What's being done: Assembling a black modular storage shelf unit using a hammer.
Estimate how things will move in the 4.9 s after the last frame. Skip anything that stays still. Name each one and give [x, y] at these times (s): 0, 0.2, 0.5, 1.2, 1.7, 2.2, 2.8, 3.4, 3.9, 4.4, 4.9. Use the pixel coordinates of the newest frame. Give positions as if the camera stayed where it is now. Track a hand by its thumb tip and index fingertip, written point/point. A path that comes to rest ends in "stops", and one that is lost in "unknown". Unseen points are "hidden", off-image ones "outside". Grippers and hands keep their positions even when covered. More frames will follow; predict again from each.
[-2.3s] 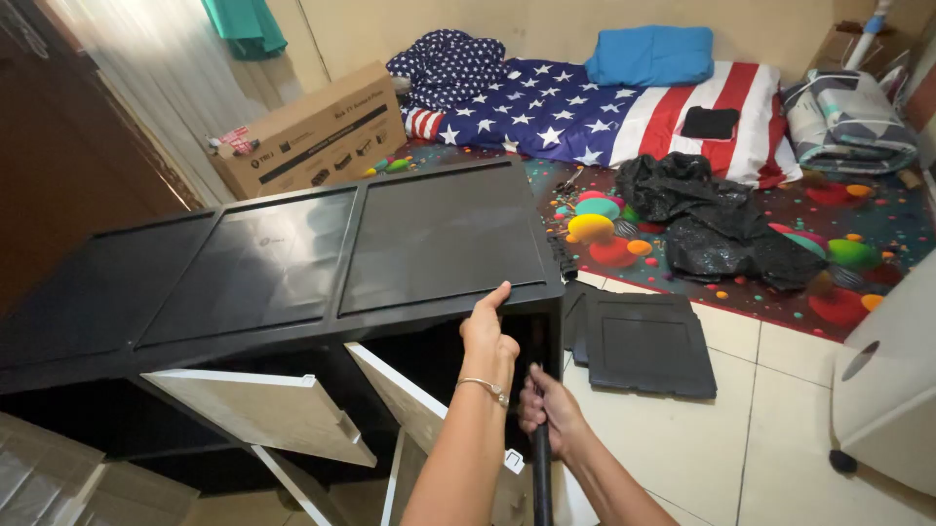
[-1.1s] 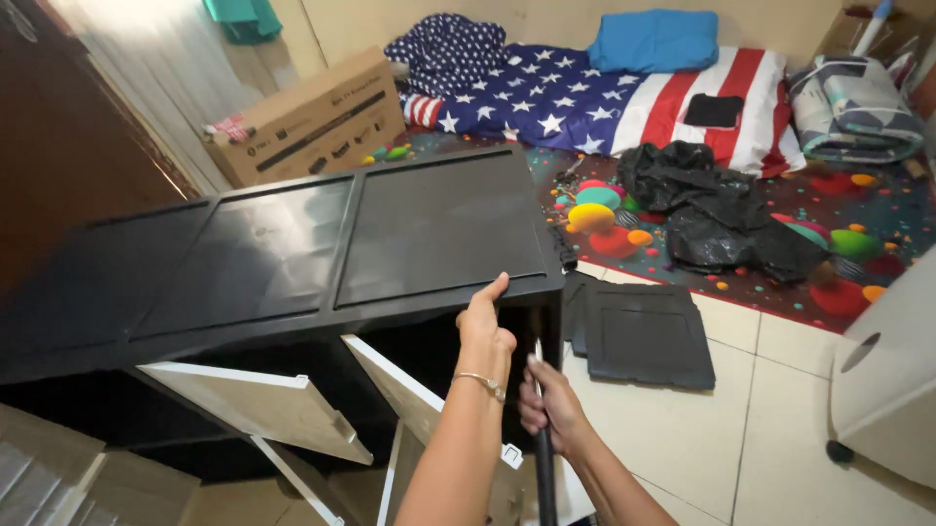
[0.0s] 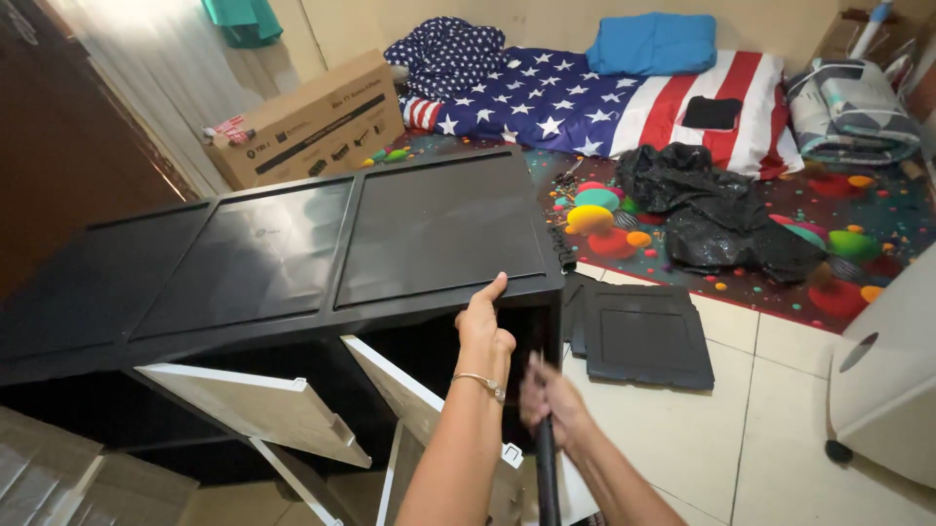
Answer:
claw hammer with black handle: [543, 416] [542, 423] [546, 411] [542, 438] [464, 473] [416, 456] [410, 408] [407, 444] [414, 446] [439, 455] [449, 502]
white plastic door panel: [414, 402] [414, 402] [414, 402] [414, 402] [395, 451] [317, 491] [317, 491] [317, 491] [317, 491] [317, 491] outside
white plastic door panel: [257, 411] [257, 411] [257, 411] [257, 411] [257, 411] [255, 407] [198, 476] stops
left hand: [502, 275]/[485, 290] [505, 276]/[492, 280] [501, 274]/[492, 283] [471, 283]/[474, 292] [376, 361]/[317, 340] [347, 353]/[332, 334] [353, 366]/[347, 356] [344, 370]/[345, 363] [347, 367]/[346, 360] [339, 372]/[334, 372] [437, 519]/[387, 479]
right hand: [534, 355]/[539, 383] [534, 366]/[533, 386] [539, 350]/[534, 371] [518, 386]/[525, 412] [444, 428]/[446, 459] [385, 390]/[387, 410] [394, 385]/[383, 402] [385, 386]/[385, 411] [389, 391]/[390, 416] [422, 417]/[424, 442] [419, 437]/[421, 472]

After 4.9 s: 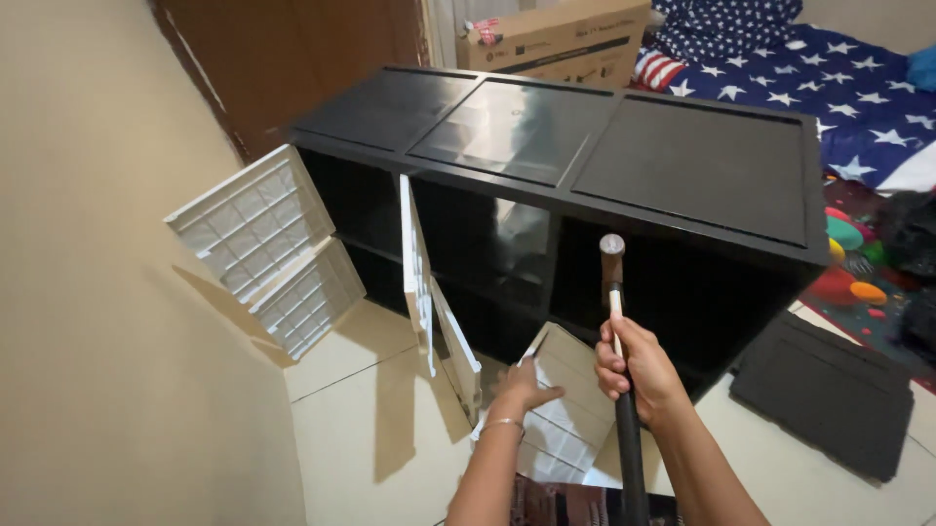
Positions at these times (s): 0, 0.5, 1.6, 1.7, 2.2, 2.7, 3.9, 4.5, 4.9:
claw hammer with black handle: [623, 373] [619, 419] [577, 434] [558, 435] [470, 434] [471, 367] [436, 293] [428, 273] [432, 277]
white plastic door panel: [556, 406] [558, 409] [464, 443] [439, 456] [370, 498] [327, 437] stops
left hand: [568, 399]/[532, 351] [504, 436]/[480, 400] [401, 470]/[397, 463] [369, 501]/[366, 495] outside [356, 438]/[327, 450] [400, 198]/[396, 195] stops
right hand: [619, 312]/[609, 338] [604, 367]/[606, 390] [552, 383]/[561, 404] [534, 384]/[543, 406] [444, 387]/[456, 406] [460, 321]/[457, 338] [427, 262]/[426, 275] [421, 234]/[419, 249] [425, 241]/[424, 255]

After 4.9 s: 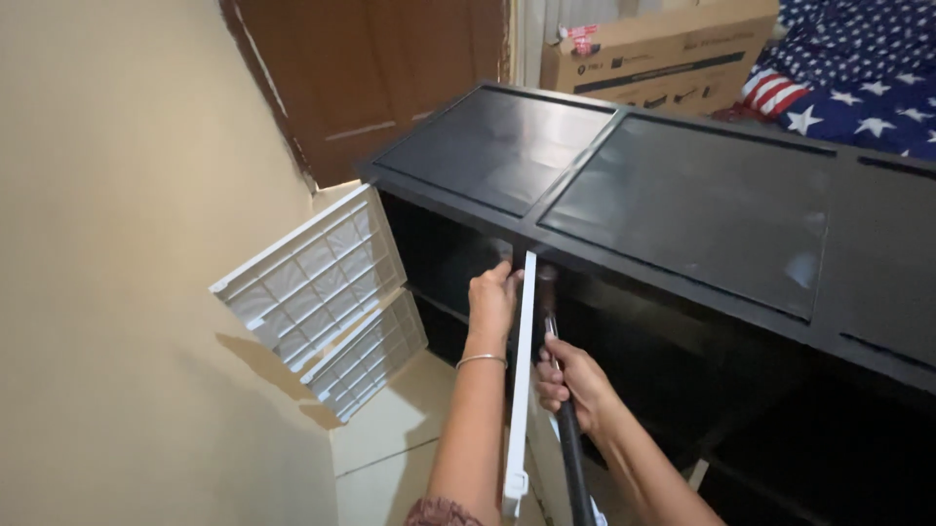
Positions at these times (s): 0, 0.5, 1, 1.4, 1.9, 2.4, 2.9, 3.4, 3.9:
claw hammer with black handle: [560, 392] [561, 400] [563, 416] [571, 418] [619, 465] [743, 427] [825, 406] [856, 430] [574, 421]
white plastic door panel: [313, 278] [313, 278] [313, 278] [313, 278] [313, 278] [313, 278] [313, 278] [313, 278] [385, 247]
black modular shelf unit: [661, 300] [661, 300] [661, 300] [661, 300] [661, 300] [661, 300] [664, 285] [684, 283] [654, 281]
left hand: [518, 270]/[513, 263] [521, 270]/[517, 256] [518, 235]/[512, 223] [521, 250]/[497, 229] [507, 248]/[495, 241] [528, 249]/[496, 238] [545, 255]/[526, 250] [565, 279]/[550, 274] [405, 266]/[357, 263]
right hand: [551, 335]/[549, 357] [550, 347]/[548, 368] [553, 378]/[550, 403] [561, 386]/[559, 413] [607, 438]/[608, 470] [717, 387]/[740, 385] [806, 374]/[812, 369] [846, 375]/[868, 379] [570, 379]/[565, 395]

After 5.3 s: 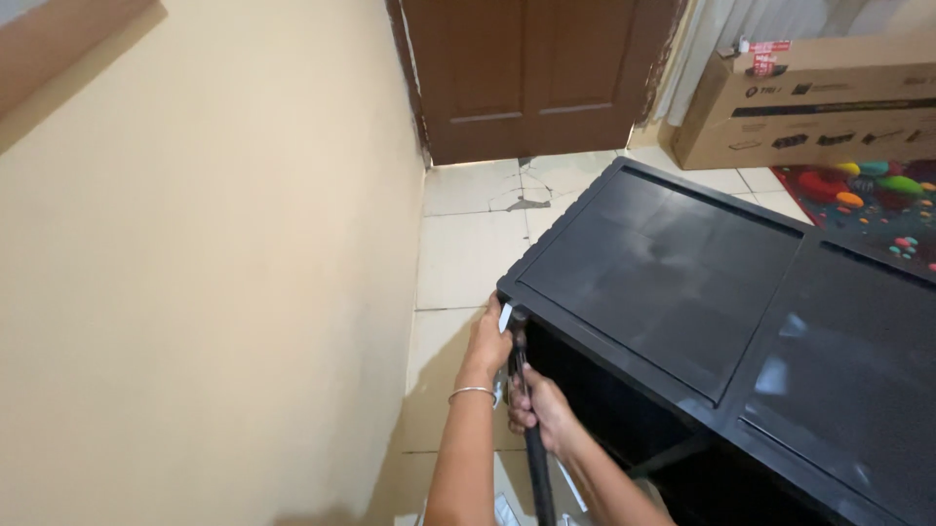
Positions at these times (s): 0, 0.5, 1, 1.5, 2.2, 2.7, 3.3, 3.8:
claw hammer with black handle: [529, 416] [539, 420] [543, 431] [539, 430] [539, 437] [538, 426] [531, 422] [533, 415]
white plastic door panel: [505, 321] [505, 326] [511, 326] [509, 327] [510, 333] [510, 330] [497, 387] [497, 387]
left hand: [504, 333]/[493, 291] [499, 337]/[492, 298] [502, 334]/[494, 293] [501, 334]/[493, 290] [497, 336]/[499, 316] [495, 330]/[503, 317] [502, 318]/[505, 292] [498, 317]/[498, 293]
right hand: [526, 365]/[518, 384] [537, 375]/[529, 393] [541, 392]/[534, 412] [536, 391]/[531, 411] [535, 399]/[530, 419] [533, 380]/[531, 412] [529, 372]/[521, 394] [530, 371]/[523, 392]

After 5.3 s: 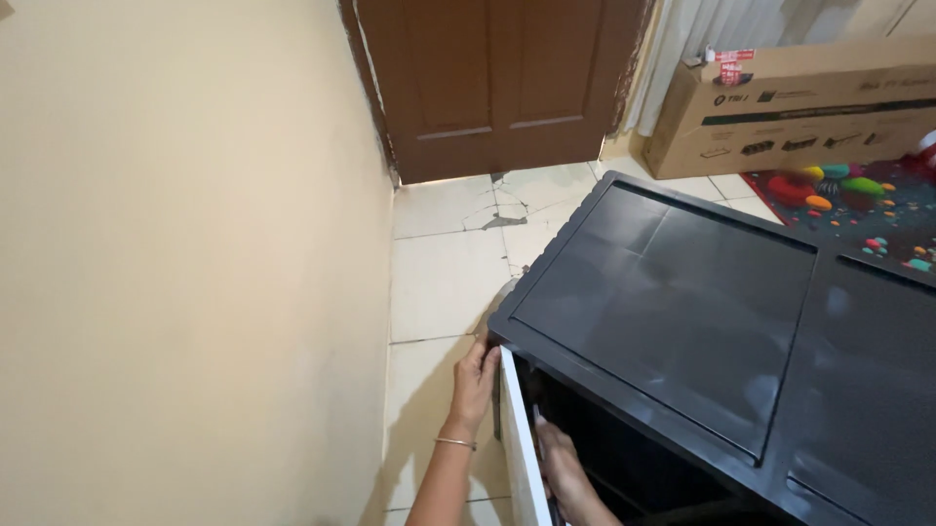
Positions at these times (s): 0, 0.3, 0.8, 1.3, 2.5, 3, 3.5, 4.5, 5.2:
claw hammer with black handle: [544, 446] [542, 457] [532, 466] [534, 459] [544, 499] [552, 483] [551, 478] outside outside
left hand: [501, 349]/[500, 334] [495, 347]/[489, 328] [494, 346]/[490, 329] [495, 345]/[489, 331] [503, 341]/[493, 312] [496, 336]/[486, 312] [500, 338]/[490, 313] [539, 446]/[533, 431] outside
right hand: [544, 419]/[528, 441] [545, 425]/[537, 447] [534, 429]/[526, 456] [534, 407]/[526, 429] [540, 472]/[534, 497] [535, 423]/[530, 449] [531, 410]/[527, 437] [586, 522]/outside outside

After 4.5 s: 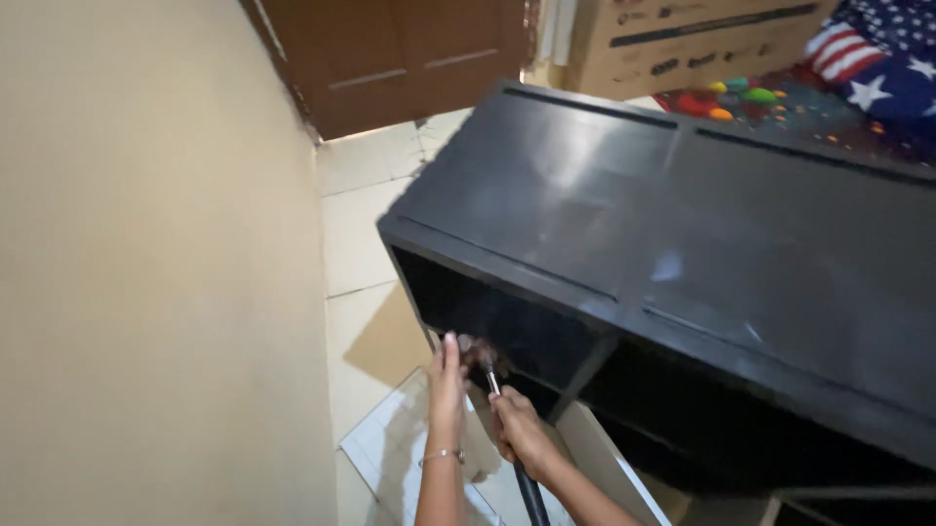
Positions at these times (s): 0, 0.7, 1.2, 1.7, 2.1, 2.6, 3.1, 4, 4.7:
claw hammer with black handle: [509, 431] outside outside outside outside outside outside stops
black modular shelf unit: [724, 365] [724, 365] [724, 365] [724, 365] [724, 365] [724, 365] [724, 365] [724, 365] [758, 376]
left hand: [449, 337]/[449, 330] outside outside outside outside outside outside/[837, 494] [929, 490]/[891, 460] outside
right hand: [496, 395]/[498, 413] outside outside outside outside outside outside/[850, 517] outside outside

